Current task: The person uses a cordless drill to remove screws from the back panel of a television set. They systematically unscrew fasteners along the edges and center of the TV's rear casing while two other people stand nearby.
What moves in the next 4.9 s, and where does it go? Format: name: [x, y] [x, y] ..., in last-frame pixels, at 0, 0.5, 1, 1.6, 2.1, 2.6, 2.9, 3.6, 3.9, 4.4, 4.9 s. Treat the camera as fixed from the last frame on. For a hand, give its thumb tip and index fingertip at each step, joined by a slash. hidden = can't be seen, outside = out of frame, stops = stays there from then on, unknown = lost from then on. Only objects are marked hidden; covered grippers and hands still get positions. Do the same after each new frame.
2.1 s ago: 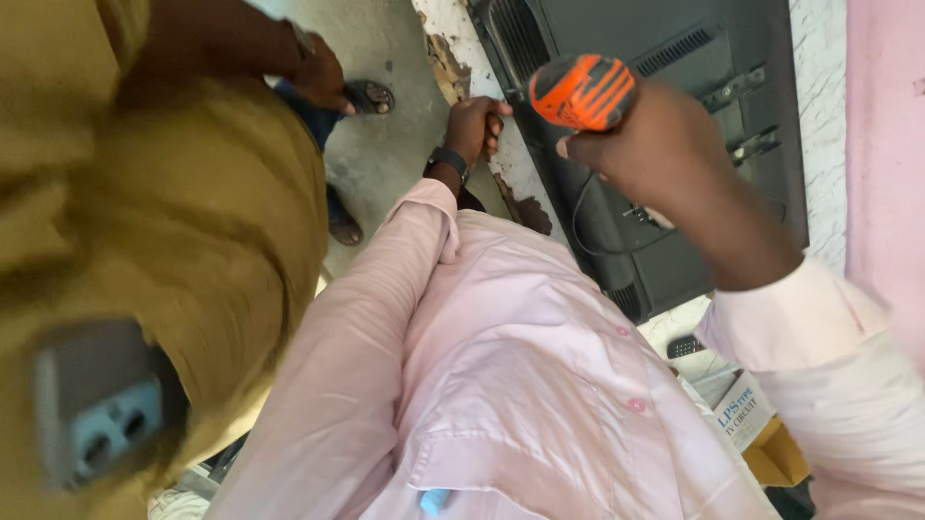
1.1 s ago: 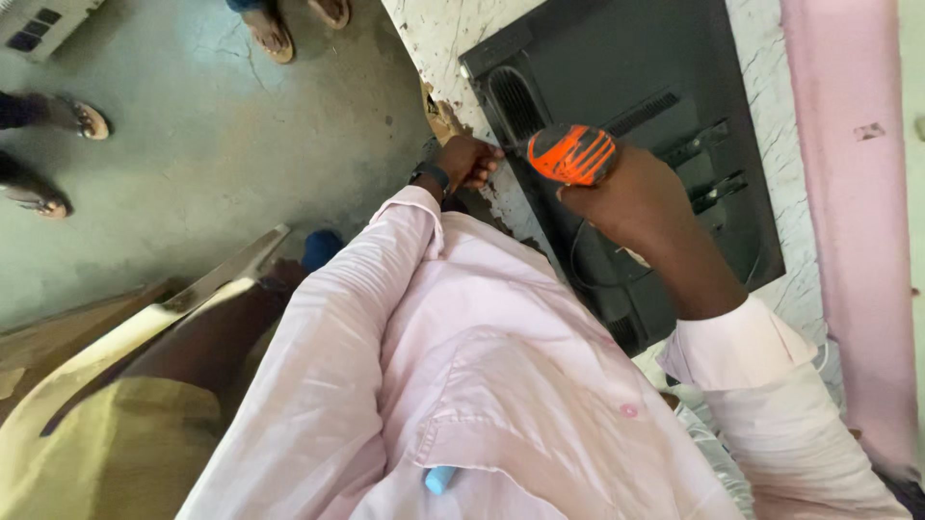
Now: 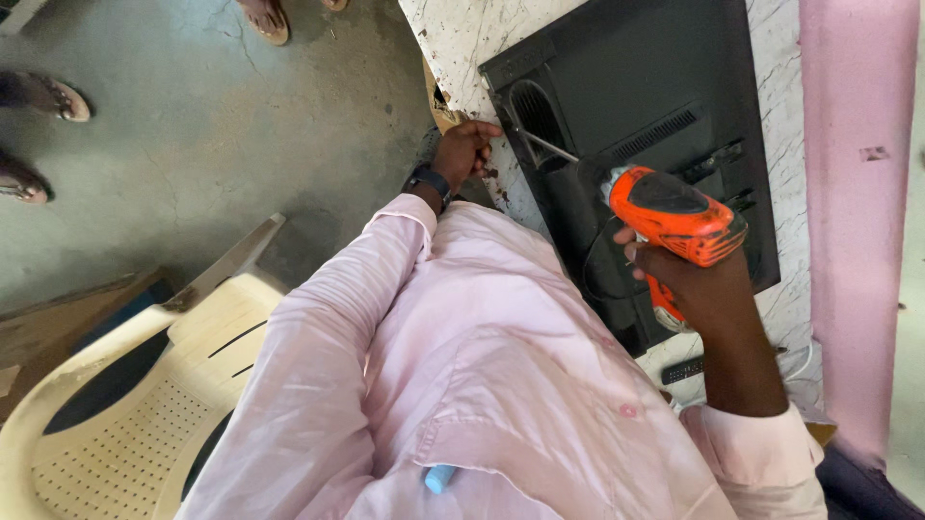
orange and black cordless drill: [671, 215] [612, 134] [571, 125] [584, 97] [598, 122] [641, 189] [698, 191] [657, 161] [664, 142] [657, 39] [663, 23]
left hand: [488, 135]/[506, 129] [480, 101]/[495, 98] [480, 106]/[495, 102] [480, 117]/[498, 120] [479, 102]/[499, 115] [479, 109]/[491, 120] [477, 113]/[489, 114] [474, 105]/[473, 117] stops
right hand: [629, 244]/[627, 201] [592, 177]/[595, 153] [565, 149]/[563, 94] [559, 143]/[573, 115] [580, 170]/[593, 143] [615, 230]/[609, 194] [653, 225]/[663, 188] [619, 188]/[635, 164] [628, 160]/[648, 131] [649, 69]/[663, 23] [648, 69]/[665, 38]

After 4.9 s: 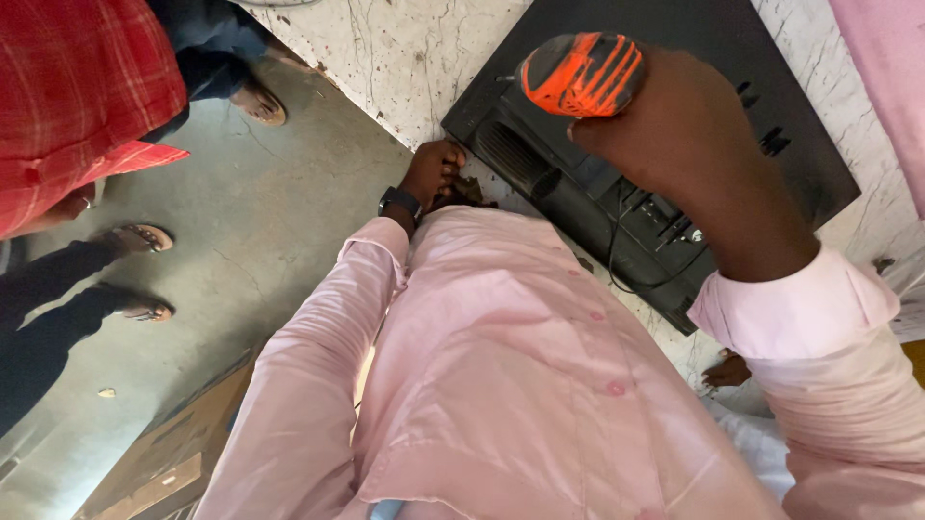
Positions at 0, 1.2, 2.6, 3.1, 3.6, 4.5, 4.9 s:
orange and black cordless drill: [581, 75] [710, 235] [686, 278] [683, 282] [685, 289] [683, 297] [652, 268]
left hand: [456, 149]/[461, 161] [504, 133]/[519, 155] [514, 136]/[525, 135] [515, 136]/[526, 135] [515, 133]/[525, 134] [539, 168]/[550, 158] [518, 151]/[527, 147]
right hand: [580, 126]/[591, 84] [672, 276]/[664, 233] [649, 303]/[657, 276] [645, 304]/[653, 278] [646, 307]/[654, 280] [638, 311]/[644, 284] [630, 282]/[654, 238]

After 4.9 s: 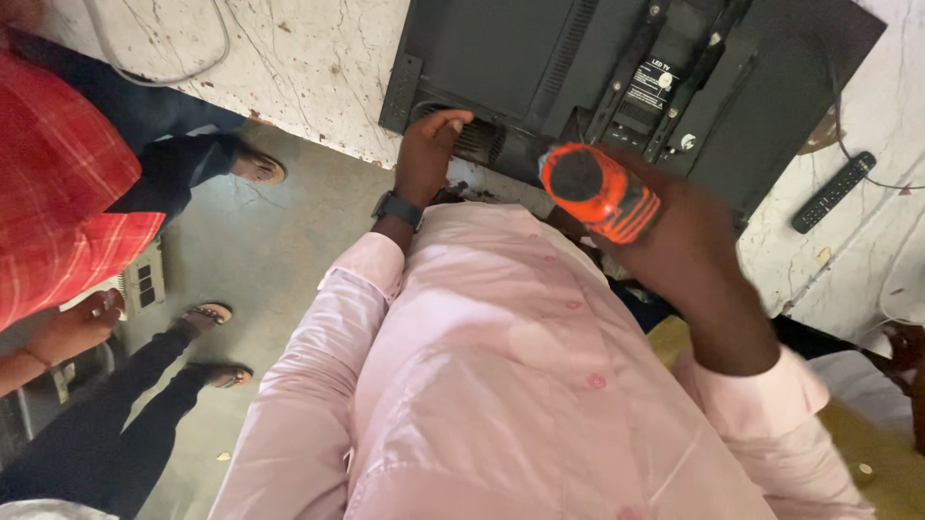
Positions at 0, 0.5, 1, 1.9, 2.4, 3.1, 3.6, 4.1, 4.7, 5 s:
orange and black cordless drill: [598, 191] [610, 132] [653, 148] [711, 217] [688, 196] [663, 166] [671, 162] [676, 168] [680, 153] [677, 149]
left hand: [460, 123]/[470, 117] [451, 138]/[466, 139] [467, 122]/[479, 144] [494, 100]/[487, 93] [495, 93]/[489, 90] [497, 96]/[493, 96] [495, 95]/[488, 92] [496, 80]/[485, 96] [455, 117]/[449, 116] [457, 101]/[452, 121]
right hand: [579, 213]/[592, 159] [603, 174]/[602, 117] [627, 200]/[638, 151] [674, 252]/[680, 210] [655, 233]/[664, 196] [648, 214]/[663, 152] [654, 206]/[667, 148] [648, 207]/[666, 146] [657, 195]/[667, 133] [659, 195]/[667, 139]

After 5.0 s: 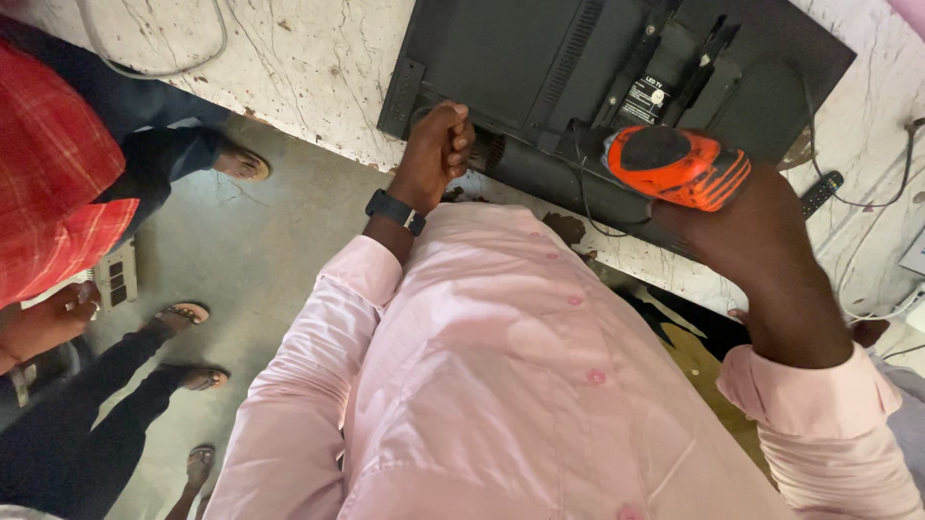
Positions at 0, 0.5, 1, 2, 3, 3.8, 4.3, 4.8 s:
orange and black cordless drill: [673, 166] [759, 213] [758, 285] [781, 342] [767, 320] [763, 313] [772, 316] [757, 314]
left hand: [459, 109]/[453, 128] [534, 99]/[521, 128] [545, 110]/[544, 135] [520, 134]/[529, 142] [515, 134]/[524, 146] [463, 200]/[471, 210] [525, 187]/[531, 202] [523, 186]/[528, 202]
right hand: [655, 209]/[663, 156] [707, 252]/[706, 210] [706, 313]/[710, 275] [734, 350]/[749, 328] [727, 333]/[738, 316] [725, 320]/[745, 313] [729, 314]/[742, 304] [719, 321]/[740, 305]

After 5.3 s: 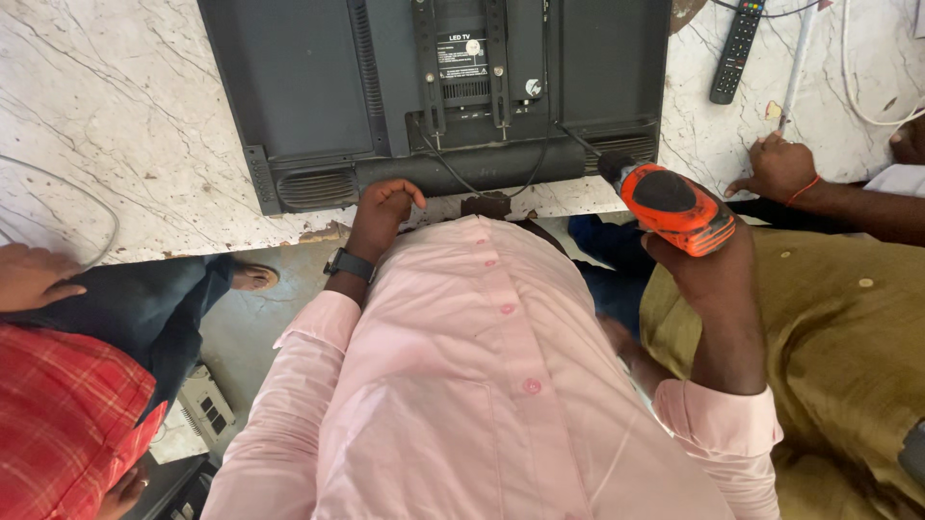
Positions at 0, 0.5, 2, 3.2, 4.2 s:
orange and black cordless drill: [675, 208] [674, 208] [691, 129] [802, 284] [726, 218]
left hand: [406, 195]/[420, 207] [406, 194]/[421, 207] [407, 193]/[422, 203] [571, 122]/[568, 149] [473, 150]/[487, 159]
right hand: [644, 242]/[657, 204] [641, 244]/[657, 208] [657, 175]/[668, 153] [746, 312]/[747, 280] [685, 246]/[687, 224]

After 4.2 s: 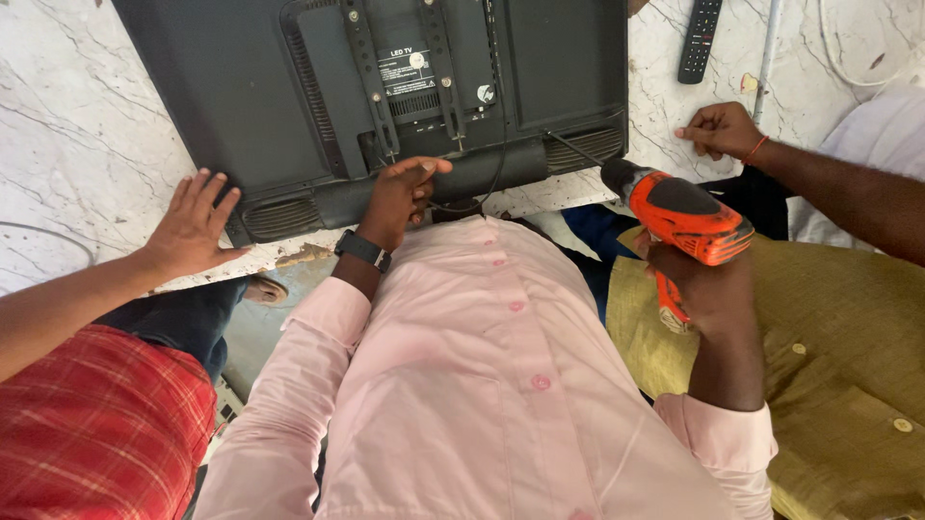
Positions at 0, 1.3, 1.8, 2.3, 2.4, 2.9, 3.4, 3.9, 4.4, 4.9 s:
orange and black cordless drill: [687, 218] [668, 209] [687, 167] [678, 175] [680, 174] [765, 241] [757, 278] [673, 324] [607, 339] [633, 256]
left hand: [430, 164]/[447, 171] [432, 163]/[449, 170] [432, 163]/[452, 172] [434, 163]/[453, 175] [437, 167]/[455, 178] [509, 144]/[526, 157] [510, 124]/[518, 150] [408, 163]/[425, 162] [404, 168]/[419, 173] [402, 169]/[415, 172]
right hand: [648, 250]/[649, 227] [648, 241]/[658, 176] [648, 206]/[670, 152] [629, 217]/[651, 160] [633, 219]/[659, 157] [708, 276]/[713, 237] [702, 311]/[696, 276] [619, 345]/[632, 311] [569, 351]/[583, 333] [603, 280]/[611, 269]

